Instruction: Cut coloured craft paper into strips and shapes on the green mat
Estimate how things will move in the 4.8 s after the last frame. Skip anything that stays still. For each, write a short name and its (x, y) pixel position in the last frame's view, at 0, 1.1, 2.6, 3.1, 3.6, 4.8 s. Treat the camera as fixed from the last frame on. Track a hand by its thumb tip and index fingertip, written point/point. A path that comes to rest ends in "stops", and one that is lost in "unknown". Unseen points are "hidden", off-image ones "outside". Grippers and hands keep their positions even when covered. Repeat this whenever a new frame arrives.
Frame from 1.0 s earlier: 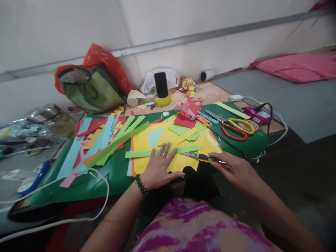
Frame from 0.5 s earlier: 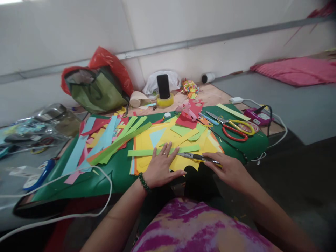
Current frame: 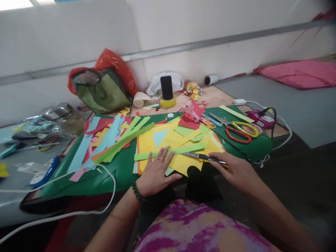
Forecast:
yellow and black utility knife: (207, 159) (207, 160) (200, 160) (196, 163) (189, 164) (179, 163)
long green paper strips: (170, 152) (182, 152) (188, 152) (189, 154) (189, 153) hidden
left hand: (182, 175)/(174, 152) (190, 178)/(181, 150) (175, 181)/(167, 155) (175, 184)/(168, 155) (177, 185)/(168, 155) unknown
right hand: (213, 161)/(208, 157) (212, 163)/(207, 158) (203, 163)/(199, 157) (203, 166)/(199, 160) (194, 167)/(190, 162) (185, 166)/(181, 161)

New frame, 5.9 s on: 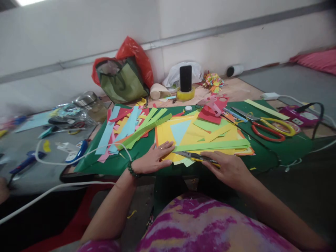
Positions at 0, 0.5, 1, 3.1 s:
yellow and black utility knife: (198, 157) (195, 155) (191, 162) (241, 125)
long green paper strips: (210, 146) (211, 146) (211, 146) (84, 42)
left hand: (174, 161)/(178, 146) (171, 152)/(177, 147) (169, 151)/(176, 147) (121, 102)/(121, 101)
right hand: (203, 160)/(199, 155) (202, 159)/(197, 155) (201, 165)/(195, 160) (249, 131)/(247, 128)

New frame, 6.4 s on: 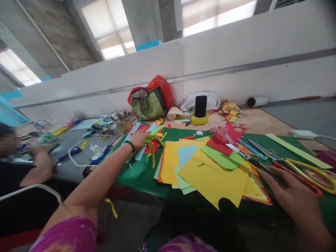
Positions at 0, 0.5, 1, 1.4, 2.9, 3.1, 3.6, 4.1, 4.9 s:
yellow and black utility knife: (255, 162) (255, 163) (255, 163) (264, 162) hidden (263, 171) stops
long green paper strips: (152, 143) (148, 138) (141, 139) (138, 140) stops
yellow paper sheet with round cutout: (215, 178) (215, 178) (215, 178) (216, 177) (193, 167) stops
left hand: (146, 146)/(151, 132) (153, 134)/(152, 136) (161, 138)/(154, 126) (221, 229)/(221, 185) (184, 189)/(182, 169) (197, 197)/(193, 166) (192, 187)/(193, 167) (190, 184)/(189, 168) (188, 181)/(186, 169)

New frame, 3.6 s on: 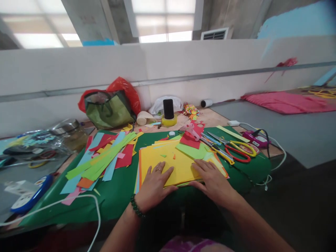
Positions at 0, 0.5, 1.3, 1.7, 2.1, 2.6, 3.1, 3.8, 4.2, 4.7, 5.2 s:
light green paper rectangle: (192, 151) (192, 151) (192, 151) (191, 151) (179, 164) (177, 167) (177, 164) (180, 165) (179, 163) (176, 160) (176, 156)
left hand: (177, 189)/(174, 168) (174, 186)/(170, 171) (171, 184)/(168, 173) (176, 184)/(170, 179) (169, 181)/(167, 168) (166, 180)/(170, 179) (162, 167)/(162, 170) (162, 163)/(163, 163) (167, 159)/(166, 161) (165, 154)/(163, 159) (166, 153)/(165, 151)
right hand: (188, 181)/(188, 165) (171, 162)/(165, 155) (195, 175)/(190, 161) (189, 165)/(186, 160) (191, 172)/(185, 175) (191, 172)/(188, 175) (189, 166)/(191, 168) (184, 157)/(184, 156) (183, 153)/(184, 155) (181, 150)/(183, 154) (183, 149)/(184, 152)

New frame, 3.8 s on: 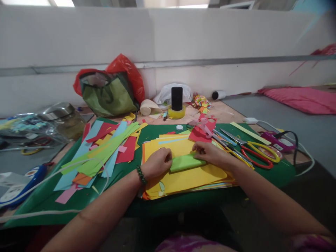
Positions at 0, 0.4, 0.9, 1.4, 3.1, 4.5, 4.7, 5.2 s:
light green paper rectangle: (186, 162) (185, 161) (184, 158) (183, 153) (231, 145) stops
red paper sheet with cutouts: (202, 134) (202, 134) (202, 134) (202, 134) (201, 129) (178, 157) (177, 156) (177, 155)
left hand: (168, 161)/(169, 161) (174, 157)/(173, 159) (173, 151)/(170, 157) (175, 151)/(172, 148) (185, 177)/(181, 169) (171, 179)/(172, 182) (169, 172)/(167, 179) (169, 169)/(165, 176)
right hand: (193, 156)/(193, 154) (194, 152)/(194, 154) (192, 149)/(193, 152) (194, 147)/(194, 150) (205, 139)/(200, 141) (194, 177)/(195, 179) (190, 169)/(196, 174) (190, 168)/(191, 160)

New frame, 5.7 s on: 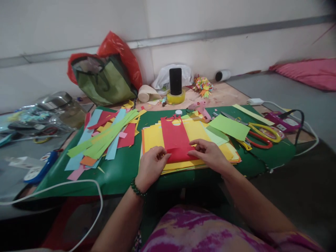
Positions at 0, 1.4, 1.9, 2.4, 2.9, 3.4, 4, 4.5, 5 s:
left hand: (169, 153)/(166, 158) (168, 158)/(167, 164) (169, 159)/(167, 166) (169, 161)/(167, 168) (169, 162)/(167, 169) (169, 162)/(167, 169) (167, 163)/(168, 158) (166, 168)/(178, 162) (167, 180)/(176, 165)
right hand: (187, 151)/(188, 147) (188, 153)/(193, 151) (193, 156)/(193, 148) (193, 156)/(193, 159) (193, 157)/(194, 151) (192, 156)/(194, 150) (190, 154)/(193, 148) stops

